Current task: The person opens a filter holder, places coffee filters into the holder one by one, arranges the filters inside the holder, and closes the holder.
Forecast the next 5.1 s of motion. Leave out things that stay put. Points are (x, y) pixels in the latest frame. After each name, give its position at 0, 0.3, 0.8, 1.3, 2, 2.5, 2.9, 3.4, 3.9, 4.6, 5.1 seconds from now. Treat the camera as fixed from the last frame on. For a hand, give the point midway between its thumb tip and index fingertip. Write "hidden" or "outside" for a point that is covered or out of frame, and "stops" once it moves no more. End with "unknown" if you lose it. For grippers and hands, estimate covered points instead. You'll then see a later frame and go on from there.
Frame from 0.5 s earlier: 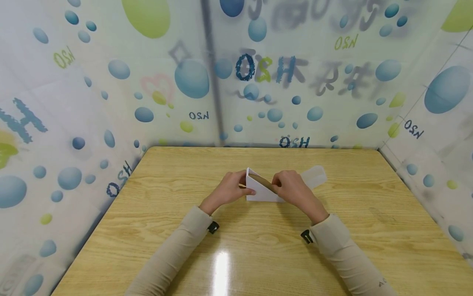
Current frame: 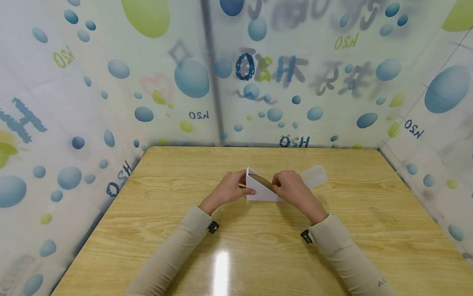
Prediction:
right hand: (267, 188) (267, 188) (267, 187) (270, 183) (281, 173) (295, 165) (304, 161) (313, 162) (314, 167) (315, 177) (315, 179)

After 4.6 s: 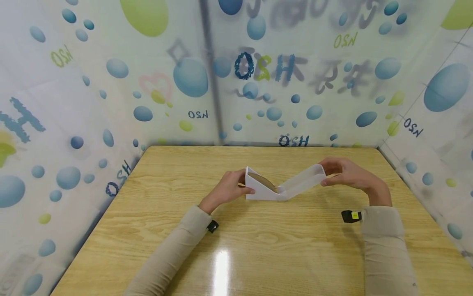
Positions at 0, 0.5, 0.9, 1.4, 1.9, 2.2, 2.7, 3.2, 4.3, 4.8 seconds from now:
right hand: (314, 176) (314, 178) (314, 178) (313, 177) (313, 176) (312, 175) (310, 174) (308, 173) (304, 172) (300, 171)

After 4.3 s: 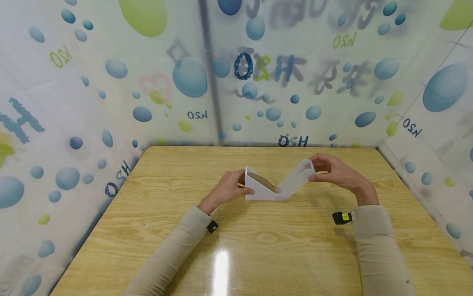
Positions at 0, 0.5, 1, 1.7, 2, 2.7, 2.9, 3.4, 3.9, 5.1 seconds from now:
right hand: (303, 173) (300, 171) (297, 172) (292, 173) (291, 174) (288, 175) (287, 175) (285, 175) (282, 176) (278, 179)

